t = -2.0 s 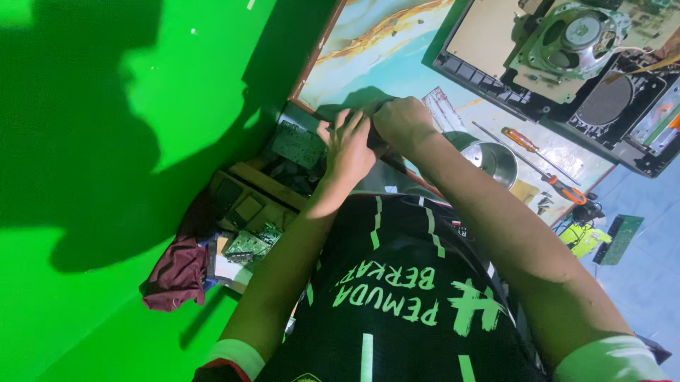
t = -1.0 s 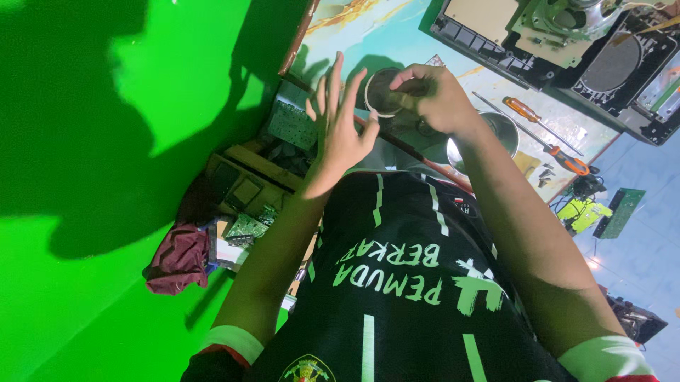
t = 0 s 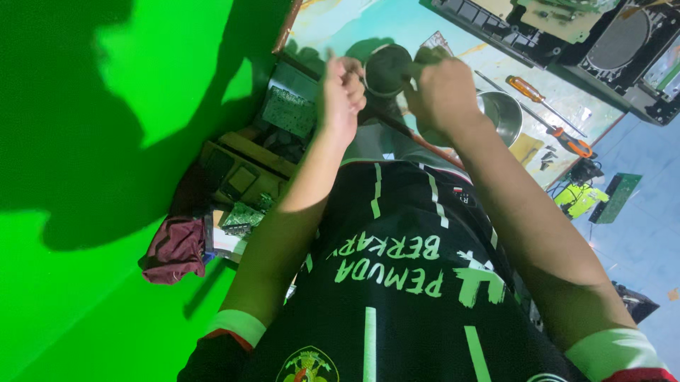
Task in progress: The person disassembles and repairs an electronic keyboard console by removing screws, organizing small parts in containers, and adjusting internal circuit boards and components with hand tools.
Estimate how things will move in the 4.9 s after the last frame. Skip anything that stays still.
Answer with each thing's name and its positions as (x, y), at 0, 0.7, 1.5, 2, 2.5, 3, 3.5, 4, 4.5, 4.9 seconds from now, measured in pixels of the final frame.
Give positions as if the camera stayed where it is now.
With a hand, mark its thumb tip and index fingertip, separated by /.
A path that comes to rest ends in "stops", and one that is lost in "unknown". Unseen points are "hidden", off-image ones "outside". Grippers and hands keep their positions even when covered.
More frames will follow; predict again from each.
small round container with pink rim: (388, 70) (386, 73) (384, 69) (385, 74) (385, 84) stops
left hand: (330, 52)/(365, 69) (369, 84)/(357, 65) (338, 63)/(355, 67) (343, 42)/(392, 29) (375, 55)/(398, 81) (453, 106)/(460, 113) (455, 84)/(473, 96) (471, 89)/(489, 102) (502, 78)/(530, 89) (546, 49)/(590, 58)
right hand: (407, 82)/(411, 73) (392, 87)/(394, 85) (396, 71)/(395, 59) (387, 86)/(388, 74) (526, 88)/(516, 105) (510, 131)/(523, 119) (530, 126)/(529, 121) (533, 146)/(529, 143) (585, 129)/(586, 123) (639, 131)/(640, 125)

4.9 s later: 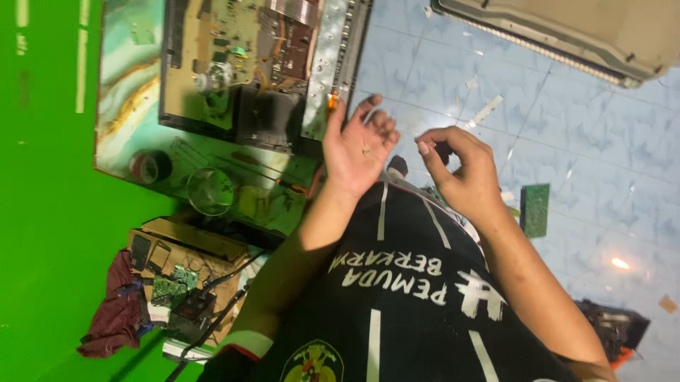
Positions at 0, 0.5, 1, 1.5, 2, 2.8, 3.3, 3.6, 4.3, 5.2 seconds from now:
left hand: (341, 104)/(376, 103) (371, 67)/(416, 65) (365, 33)/(408, 9) (325, 51)/(351, 13) (322, 107)/(331, 95) (342, 80)/(332, 85) (337, 76)/(329, 77) (336, 76)/(329, 76) (337, 69)/(329, 69) (344, 61)/(337, 60)
right hand: (422, 147)/(422, 142) (409, 129)/(398, 112) (409, 88)/(394, 71) (382, 43)/(368, 35) (353, 25)/(348, 24) (341, 61)/(336, 61) (351, 61)/(340, 55) (349, 61)/(342, 56) (356, 65)/(346, 57) (353, 51)/(342, 46)

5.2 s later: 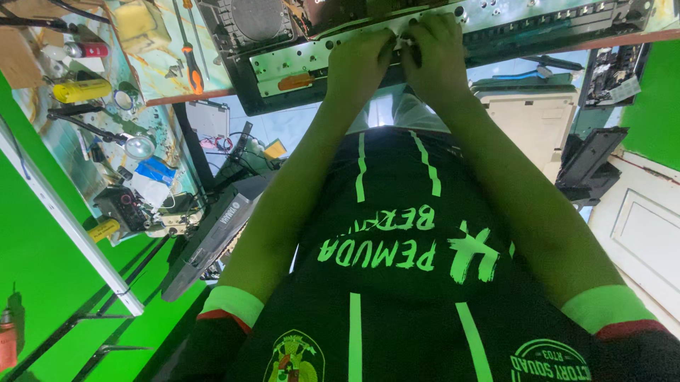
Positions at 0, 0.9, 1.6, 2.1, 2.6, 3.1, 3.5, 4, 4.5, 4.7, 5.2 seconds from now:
left hand: (393, 45)/(393, 35) (390, 44)/(389, 31) (396, 46)/(391, 29) (394, 45)/(393, 28) (387, 38)/(387, 19) (387, 47)/(386, 25) (374, 41)/(380, 31) (376, 38)/(384, 33) (396, 26)/(393, 38) (398, 29)/(397, 33) (395, 21)/(394, 17)
right hand: (408, 49)/(409, 35) (403, 44)/(405, 31) (401, 45)/(402, 35) (401, 44)/(403, 33) (401, 45)/(399, 26) (397, 52)/(400, 33) (396, 39)/(394, 35) (403, 37)/(406, 27) (399, 47)/(400, 24) (397, 43)/(396, 26) (399, 38)/(397, 29)

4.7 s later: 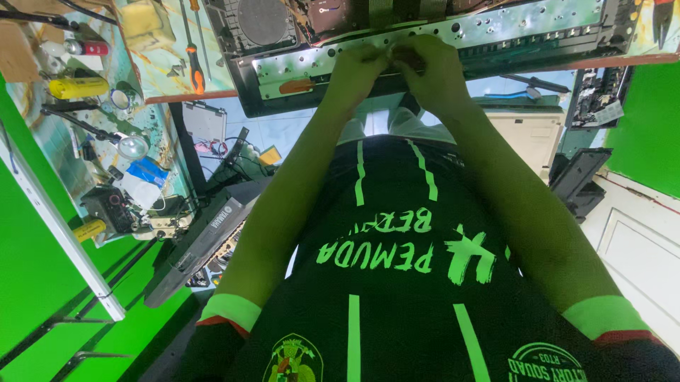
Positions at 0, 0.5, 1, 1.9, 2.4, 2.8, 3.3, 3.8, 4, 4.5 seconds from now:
left hand: (398, 47)/(396, 51) (395, 40)/(394, 36) (399, 45)/(391, 46) (391, 47)/(390, 49) (399, 57)/(397, 49) (394, 60)/(394, 56) (401, 50)/(392, 53) (394, 51)/(396, 49) (389, 48)/(392, 49) (387, 52)/(387, 51)
right hand: (396, 60)/(396, 44) (399, 56)/(397, 47) (397, 58)/(396, 49) (399, 61)/(400, 52) (400, 63)/(404, 57) (395, 60)/(404, 51) (401, 59)/(398, 49) stops

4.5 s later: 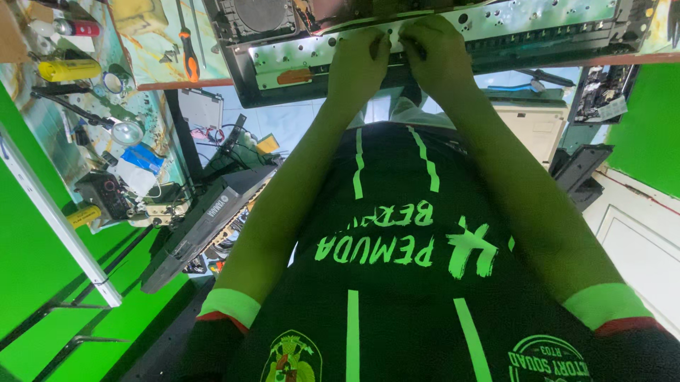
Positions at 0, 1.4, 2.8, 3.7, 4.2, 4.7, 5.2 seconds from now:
left hand: (389, 35)/(389, 34) (400, 37)/(384, 39) (389, 33)/(377, 34) (395, 36)/(375, 37) (398, 27)/(380, 20) (365, 18)/(368, 30) (378, 45)/(373, 40)
right hand: (403, 41)/(401, 31) (407, 58)/(404, 37) (403, 64)/(399, 39) (404, 69)/(400, 42) (408, 71)/(400, 40) (402, 64)/(401, 46) (407, 69)/(403, 37)

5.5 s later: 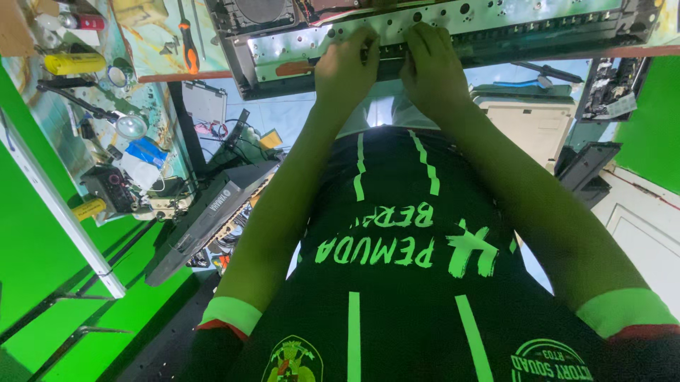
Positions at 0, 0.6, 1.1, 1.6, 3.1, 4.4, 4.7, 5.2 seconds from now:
left hand: (378, 40)/(373, 27) (380, 37)/(372, 26) (377, 42)/(372, 30) (407, 26)/(407, 31) (397, 40)/(391, 36) (382, 50)/(379, 30) (383, 45)/(379, 26) (391, 39)/(386, 27)
right hand: (410, 60)/(409, 35) (407, 59)/(403, 31) (410, 31)/(408, 23) (408, 28)/(408, 27) (406, 53)/(408, 38) (397, 43)/(400, 29) stops

